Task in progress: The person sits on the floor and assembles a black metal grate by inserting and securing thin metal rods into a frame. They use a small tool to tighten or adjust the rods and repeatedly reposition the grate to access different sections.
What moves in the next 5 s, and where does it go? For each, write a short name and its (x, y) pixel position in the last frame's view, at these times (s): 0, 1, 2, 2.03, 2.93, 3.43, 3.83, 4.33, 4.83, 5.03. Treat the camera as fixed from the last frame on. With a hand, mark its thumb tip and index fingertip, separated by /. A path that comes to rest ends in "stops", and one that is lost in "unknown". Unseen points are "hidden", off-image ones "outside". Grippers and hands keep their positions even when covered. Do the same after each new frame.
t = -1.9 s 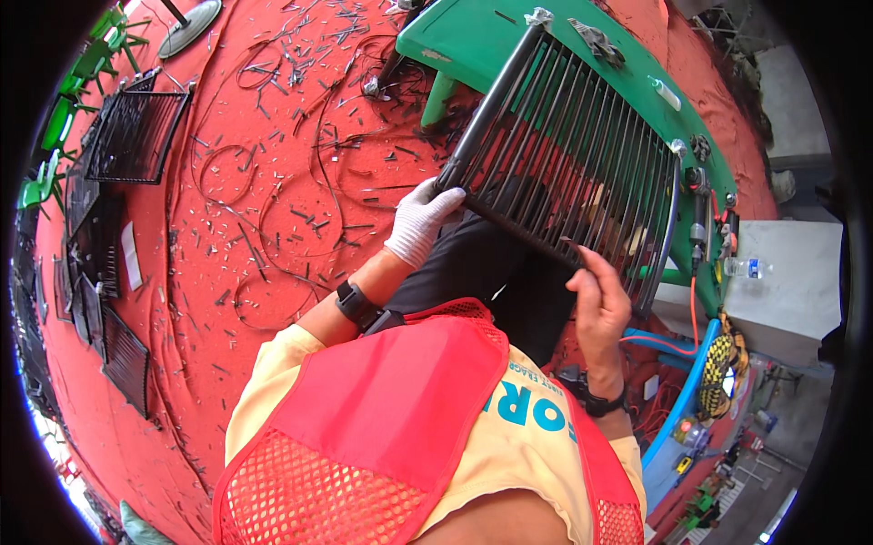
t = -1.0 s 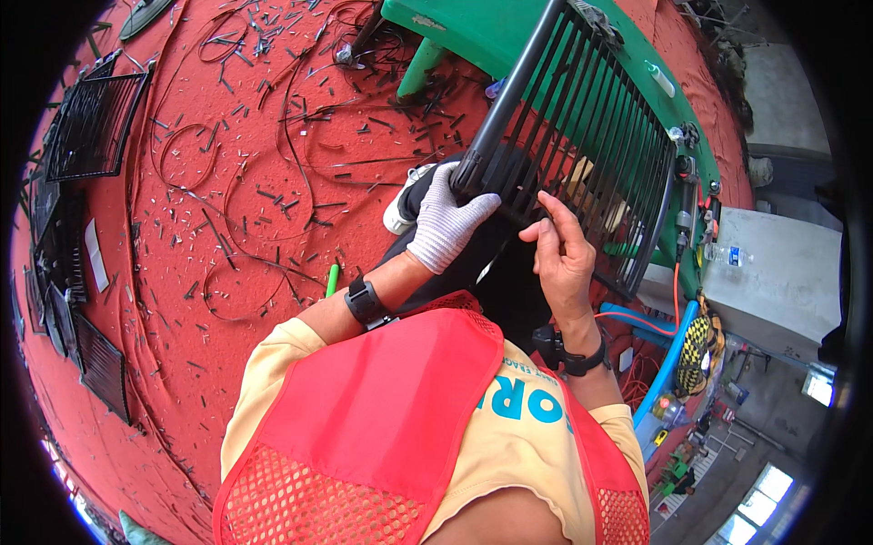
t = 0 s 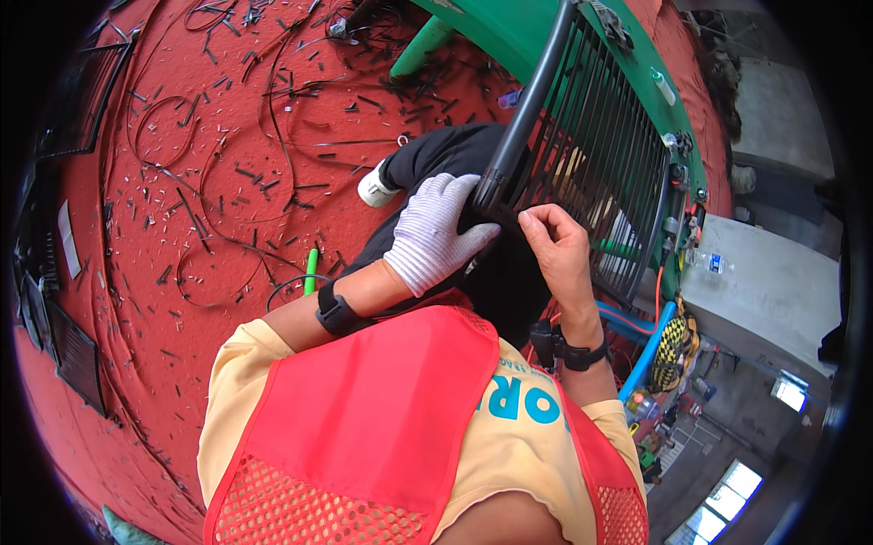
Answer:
thin black plastic strip: (507, 215) (491, 209) (479, 200) (478, 200) (496, 216) (488, 213) (492, 215) (499, 220) stops
left hand: (490, 230)/(476, 181) (472, 212)/(471, 190) (468, 199)/(463, 191) (468, 201)/(464, 191) (478, 229)/(473, 205) (478, 225)/(475, 206) (485, 222)/(482, 207) (487, 221)/(484, 211) stops
right hand: (525, 216)/(524, 221) (503, 207)/(511, 211) (486, 204)/(493, 202) (491, 201)/(495, 201) (508, 212)/(526, 224) (494, 212)/(509, 209) (501, 217)/(510, 217) (509, 221)/(513, 223) stops

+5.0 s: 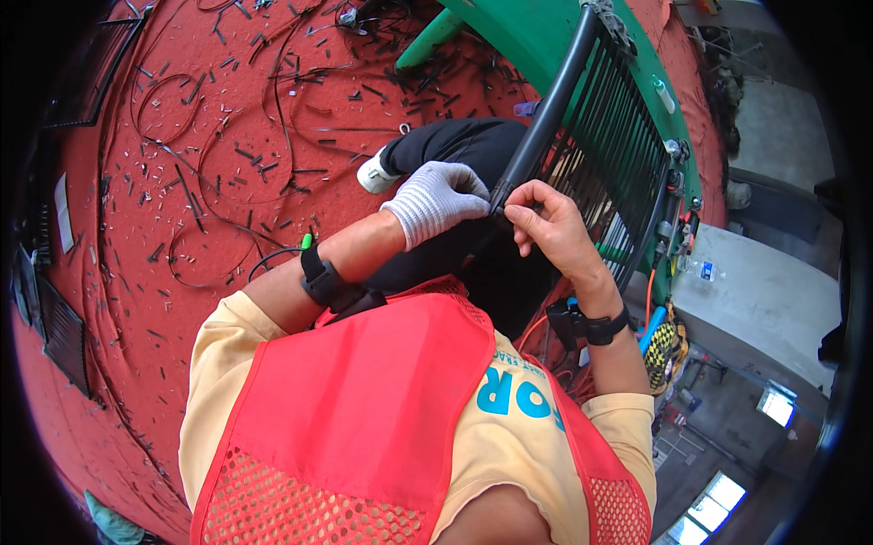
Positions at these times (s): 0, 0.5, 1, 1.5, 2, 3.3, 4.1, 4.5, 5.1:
black slatted metal grate: (597, 150) (599, 153) (596, 149) (589, 133) (587, 127) (633, 165) (740, 359) (671, 354) (530, 176)
thin black plastic strip: (498, 207) (491, 207) (490, 201) (468, 185) (424, 157) (443, 167) (695, 541) (729, 402) (529, 235)
left hand: (487, 209)/(482, 201) (483, 212)/(481, 200) (484, 206)/(473, 201) (461, 182)/(457, 175) (479, 212)/(475, 195) (517, 176)/(523, 186) (732, 534)/(735, 521) (758, 433)/(745, 434) (571, 262)/(556, 277)
right hand: (507, 208)/(507, 206) (498, 207)/(506, 209) (497, 196)/(512, 207) (474, 188)/(483, 183) (400, 137)/(413, 137) (554, 222)/(598, 194) (663, 454)/(695, 440) (686, 402)/(710, 371) (502, 261)/(522, 250)

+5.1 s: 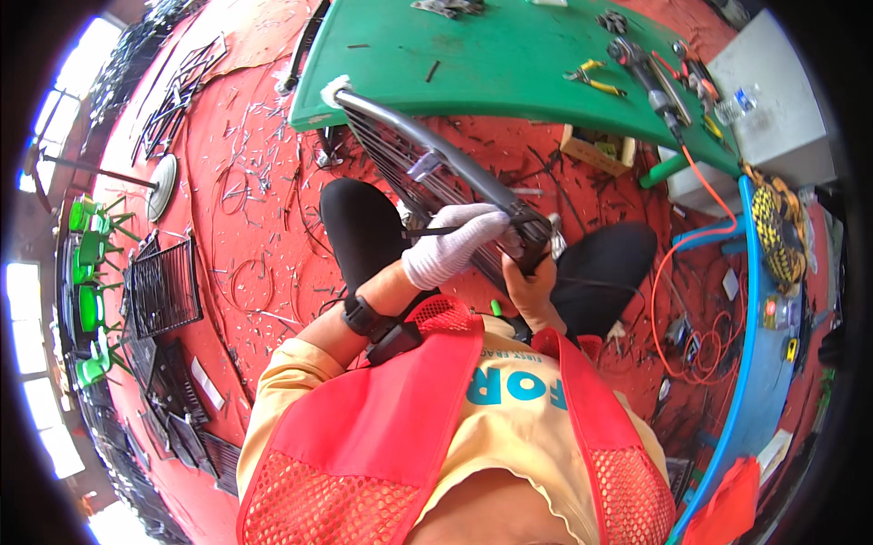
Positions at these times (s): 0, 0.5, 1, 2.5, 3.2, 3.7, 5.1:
black slatted metal grate: (439, 184) (424, 213) (408, 203) (338, 214) (316, 180) (312, 195) (310, 185)
thin black plastic strip: (439, 230) (412, 312) (424, 296) (395, 264) (363, 214) (361, 231) (375, 213)
left hand: (497, 221)/(509, 242) (455, 304)/(459, 314) (454, 299)/(455, 289) (364, 249)/(363, 255) (336, 169)/(343, 177) (329, 232)/(333, 223) (379, 220)/(369, 228)
right hand: (504, 257)/(514, 236) (512, 302)/(497, 288) (438, 299)/(431, 288) (398, 271)/(396, 271) (364, 204)/(368, 211) (367, 227)/(376, 230) (376, 209)/(389, 205)

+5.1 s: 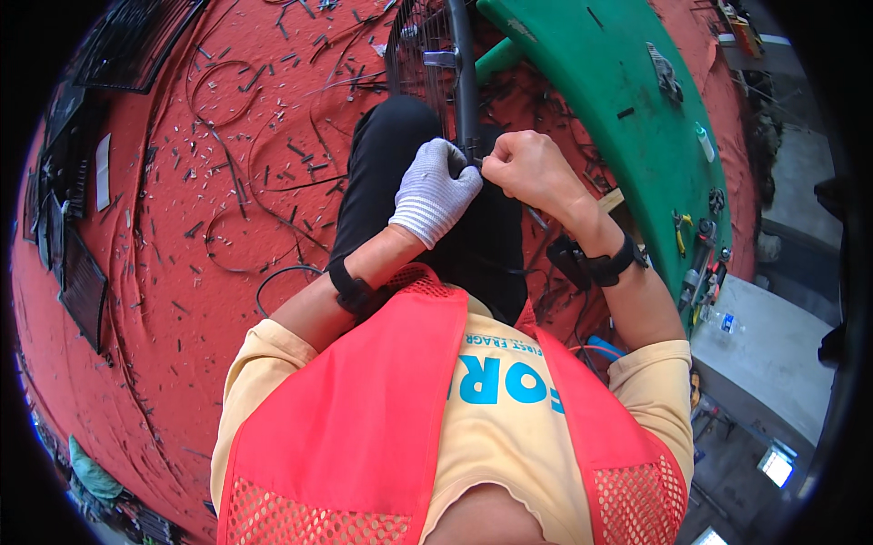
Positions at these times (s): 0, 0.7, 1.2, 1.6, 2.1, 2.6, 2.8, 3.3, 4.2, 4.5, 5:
black slatted metal grate: (439, 65) (435, 62) (438, 58) (440, 59) (437, 59) (437, 57) (436, 57) (433, 60) (435, 61) (445, 57) (454, 46)
thin black plastic strip: (477, 161) (478, 163) (483, 160) (479, 160) (479, 163) (482, 167) (485, 167) (489, 171) (495, 173) (488, 166) (424, 145)
left hand: (473, 169)/(452, 162) (474, 171)/(456, 161) (467, 174)/(455, 159) (471, 158)/(469, 161) (474, 162)/(471, 168) (482, 163)/(475, 170) (482, 161)/(476, 167) (490, 164)/(482, 169) (493, 168)/(485, 170) (480, 167)/(475, 169) (442, 165)/(442, 142)
right hand: (491, 164)/(497, 167) (490, 165)/(501, 174) (495, 160)/(503, 173) (491, 158)/(497, 171) (491, 153)/(502, 159) (493, 159)/(507, 162) (491, 160)/(505, 164) (500, 161)/(511, 166) (503, 167)/(516, 173) (496, 164)/(501, 181) (440, 146)/(446, 145)

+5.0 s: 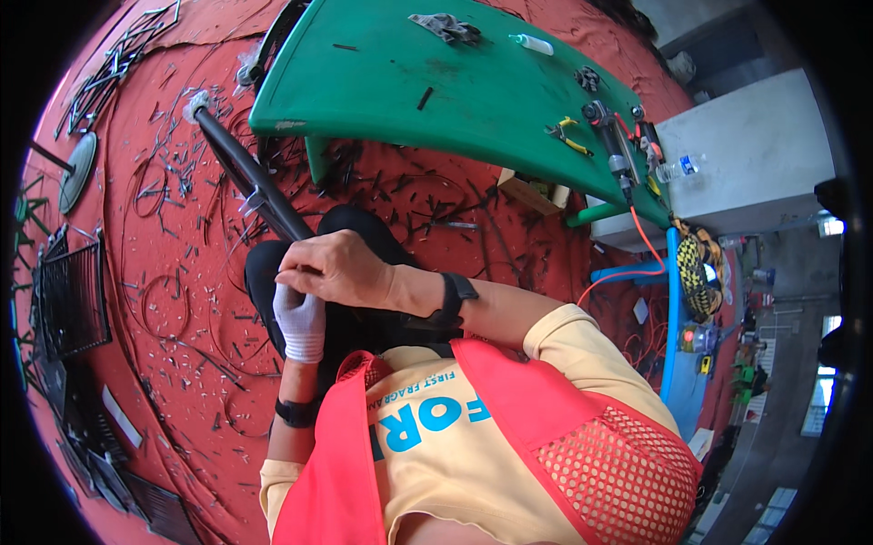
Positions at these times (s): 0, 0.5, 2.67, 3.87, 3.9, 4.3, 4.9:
black slatted metal grate: (256, 184) (262, 190) (265, 197) (279, 192) (280, 190) (275, 193) (271, 196)
thin black plastic strip: (286, 277) (269, 288) (224, 308) hidden hidden (326, 300) (366, 286)
pointed metal hand tool: hidden hidden hidden (464, 265) (450, 260) (370, 232) (381, 241)
left hand: (318, 273)/(306, 256) (282, 275)/(290, 263) (271, 294)/(259, 279) (326, 272)/(323, 268) (331, 272)/(328, 269) (368, 272)/(360, 268) (382, 274)/(378, 261)
right hand: (284, 279)/(291, 271) (483, 206)/(477, 206) (445, 343)/(445, 345) (482, 265)/(471, 266) (466, 264)/(455, 264) (378, 229)/(387, 225) (390, 237)/(397, 234)

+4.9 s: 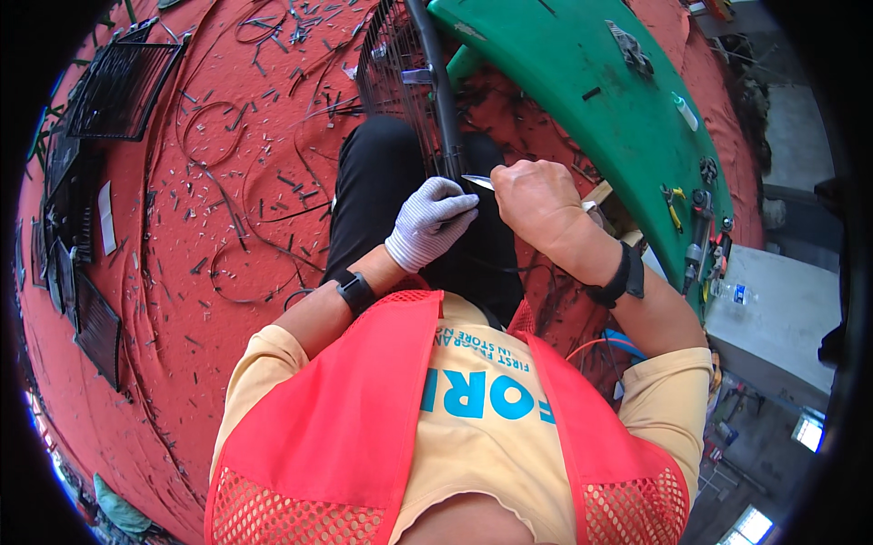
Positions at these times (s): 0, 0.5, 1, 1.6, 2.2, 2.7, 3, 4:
pointed metal hand tool: (491, 184) (489, 178) (490, 179) (479, 169) (491, 163) (489, 173) (500, 182) (407, 181)
left hand: (470, 214)/(478, 200) (475, 213)/(479, 199) (473, 211)/(478, 199) (477, 211)/(480, 199) (477, 209)/(481, 198) (473, 209)/(475, 195) (452, 206)/(456, 192) (401, 191)/(395, 208)
right hand: (503, 186)/(508, 187) (500, 179)/(503, 181) (503, 175)/(503, 177) (491, 174)/(496, 182) (504, 160)/(502, 160) (499, 168)/(505, 168) (502, 184)/(507, 195) (469, 222)/(468, 212)

